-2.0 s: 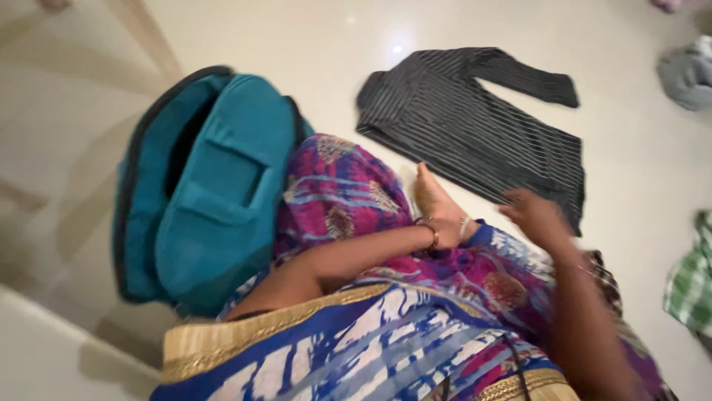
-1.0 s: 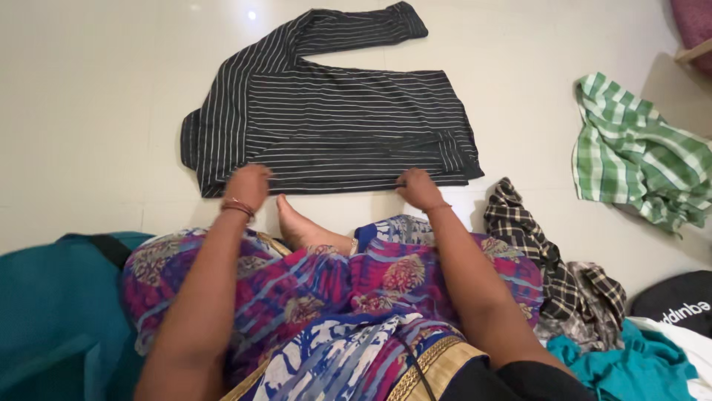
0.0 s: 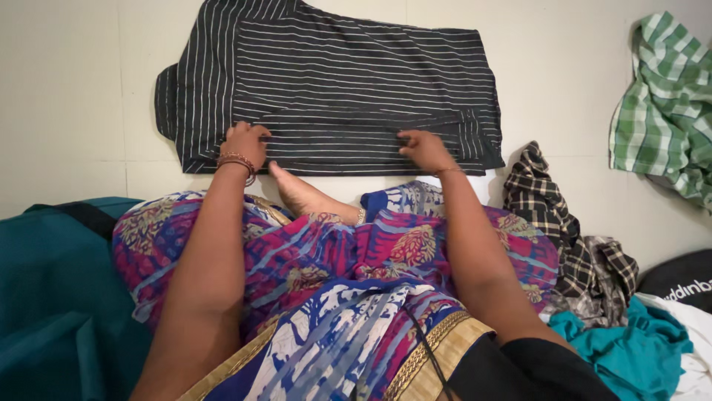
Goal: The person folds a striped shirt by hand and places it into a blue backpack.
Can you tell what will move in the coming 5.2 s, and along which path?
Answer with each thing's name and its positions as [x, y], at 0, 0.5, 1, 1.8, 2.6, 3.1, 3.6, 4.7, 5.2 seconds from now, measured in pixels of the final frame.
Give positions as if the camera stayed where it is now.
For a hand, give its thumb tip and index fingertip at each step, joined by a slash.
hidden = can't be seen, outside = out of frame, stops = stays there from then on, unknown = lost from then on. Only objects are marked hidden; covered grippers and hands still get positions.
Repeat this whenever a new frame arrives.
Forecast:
black striped shirt: [334, 95] [340, 99] [344, 125] [337, 117] [340, 105] [340, 100] [334, 101] [338, 107] [339, 115]
left hand: [264, 145]/[268, 135] [248, 139]/[243, 131] [260, 168]/[252, 157] [319, 174]/[316, 164] [272, 181]/[264, 168] [266, 157]/[260, 151] [261, 162]/[255, 149] [280, 160]/[268, 125] [274, 156]/[265, 139]
right hand: [401, 154]/[398, 134] [426, 136]/[430, 128] [373, 184]/[374, 181] [326, 229]/[325, 215] [394, 177]/[397, 159] [396, 155]/[401, 145] [446, 150]/[452, 157] [402, 162]/[407, 127] [405, 145]/[411, 120]

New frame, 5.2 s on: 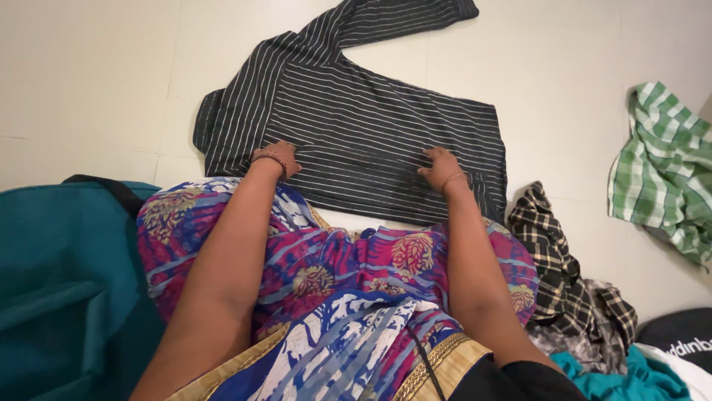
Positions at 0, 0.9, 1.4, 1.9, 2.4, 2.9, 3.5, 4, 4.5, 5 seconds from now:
black striped shirt: [358, 139] [361, 133] [352, 125] [355, 132] [359, 139] [351, 134] [358, 151] [356, 152] [353, 145] [358, 146]
left hand: [300, 167]/[292, 151] [311, 161]/[301, 141] [318, 153]/[307, 131] [319, 152]/[308, 128] [321, 153]/[309, 127] [270, 73]/[285, 85] [318, 112]/[321, 104] [332, 143]/[343, 145] [308, 117]/[291, 110] [307, 120]/[305, 111]
right hand: [419, 169]/[425, 148] [413, 118]/[418, 108] [339, 11]/outside [399, 72]/[404, 62] [418, 27]/[430, 19] [330, 153]/[309, 153] [402, 124]/[406, 107] [380, 118]/[379, 110] [436, 221]/[425, 215] [401, 177]/[409, 156]

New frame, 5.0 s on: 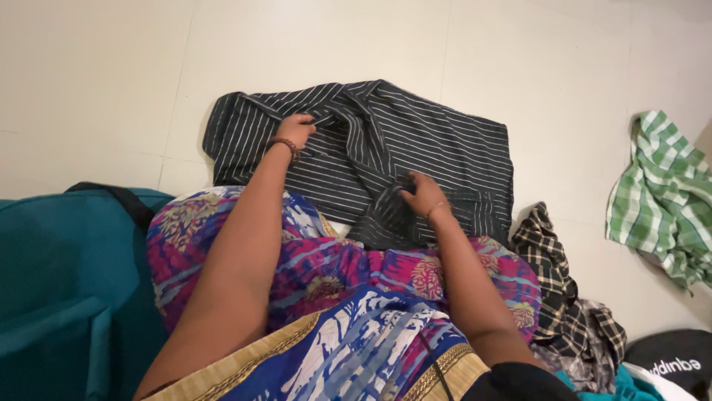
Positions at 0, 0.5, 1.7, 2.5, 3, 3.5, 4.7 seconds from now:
black striped shirt: [362, 158] [358, 157] [358, 158] [360, 164] [359, 176] [362, 178] [360, 183]
left hand: [312, 129]/[310, 120] [304, 104]/[306, 104] [335, 112]/[306, 107] [300, 92]/[295, 95] [265, 114]/[264, 118] [260, 163]/[246, 151] [240, 104]/[233, 104]
right hand: [402, 191]/[411, 171] [391, 193]/[387, 162] [390, 194]/[384, 176] [502, 143]/[502, 138] [499, 175]/[497, 171] [494, 190]/[491, 183] [481, 186]/[504, 171]

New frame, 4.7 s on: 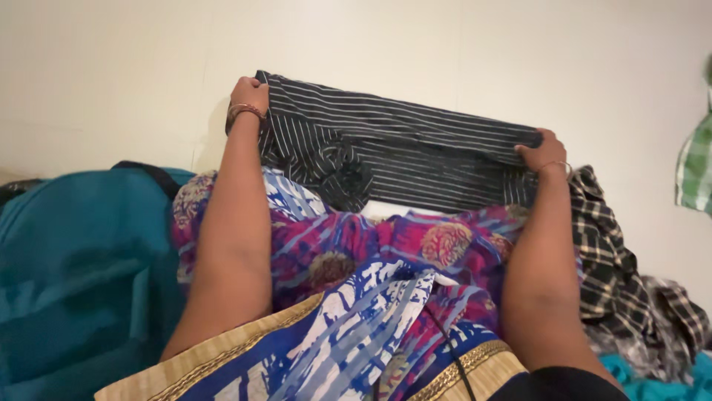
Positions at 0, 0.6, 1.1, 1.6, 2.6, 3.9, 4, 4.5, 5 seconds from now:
black striped shirt: [384, 154] [379, 148] [378, 144] [371, 139] stops
left hand: [264, 85]/[257, 87] [241, 79]/[254, 67] [255, 80]/[257, 64] [249, 79]/[260, 64] [298, 97]/[296, 83] [287, 79]/[253, 53] [287, 79]/[252, 51] [289, 80]/[255, 50] [350, 121]/[353, 90]
right hand: [515, 147]/[541, 129] [527, 132]/[568, 116] [534, 126]/[556, 119] [520, 131]/[520, 121] [443, 143]/[441, 141] [493, 128]/[496, 119] [492, 127]/[496, 119] [484, 126]/[491, 119] [427, 138]/[432, 100]

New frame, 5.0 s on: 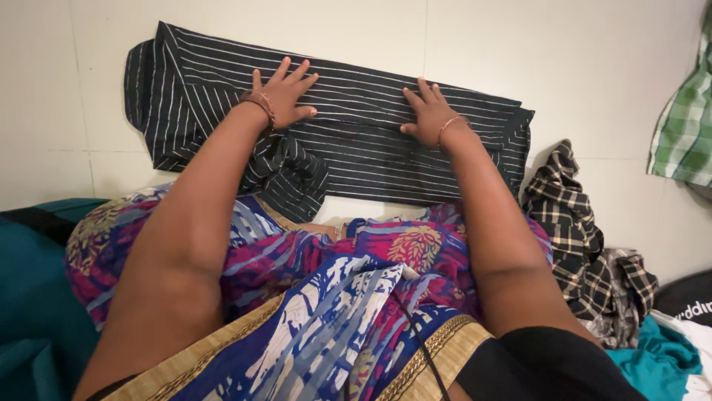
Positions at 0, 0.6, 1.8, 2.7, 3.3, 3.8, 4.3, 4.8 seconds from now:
black striped shirt: [336, 131] [334, 143] [337, 143] [336, 143] [337, 144] [339, 143] [345, 141] [349, 153]
left hand: [314, 114]/[314, 77] [292, 112]/[287, 78] [282, 109]/[263, 80] [273, 112]/[249, 77] [273, 110]/[249, 76] [273, 112]/[249, 77] [264, 124]/[250, 96] [265, 194]/[265, 159]
right hand: [400, 131]/[404, 87] [457, 135]/[493, 109] [441, 118]/[462, 108] [466, 114]/[476, 117] [392, 121]/[397, 106] [464, 117]/[479, 104] [453, 134]/[467, 124] [352, 202]/[349, 194]

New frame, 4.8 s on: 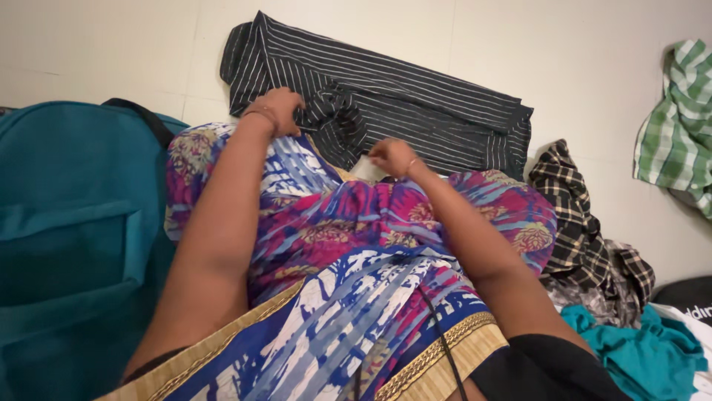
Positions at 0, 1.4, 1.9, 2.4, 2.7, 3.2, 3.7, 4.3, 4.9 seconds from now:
black striped shirt: [378, 109] [376, 103] [364, 104] [361, 92] [358, 89] [366, 85] [368, 100] [369, 106] [362, 115]
left hand: [301, 134]/[304, 105] [304, 120]/[317, 105] [300, 109]/[301, 98] [266, 63]/[265, 64] [272, 101]/[286, 80] [263, 91]/[276, 78] [275, 58]/[272, 52] [275, 31]/[265, 30] [332, 38]/[321, 38]
right hand: [375, 160]/[373, 154] [487, 120]/[486, 114] [446, 112]/[455, 93] [444, 117]/[444, 108] [501, 114]/[505, 106] [409, 237]/[391, 246] [575, 75]/[621, 49] [536, 107]/[535, 99] [515, 115]/[525, 98]

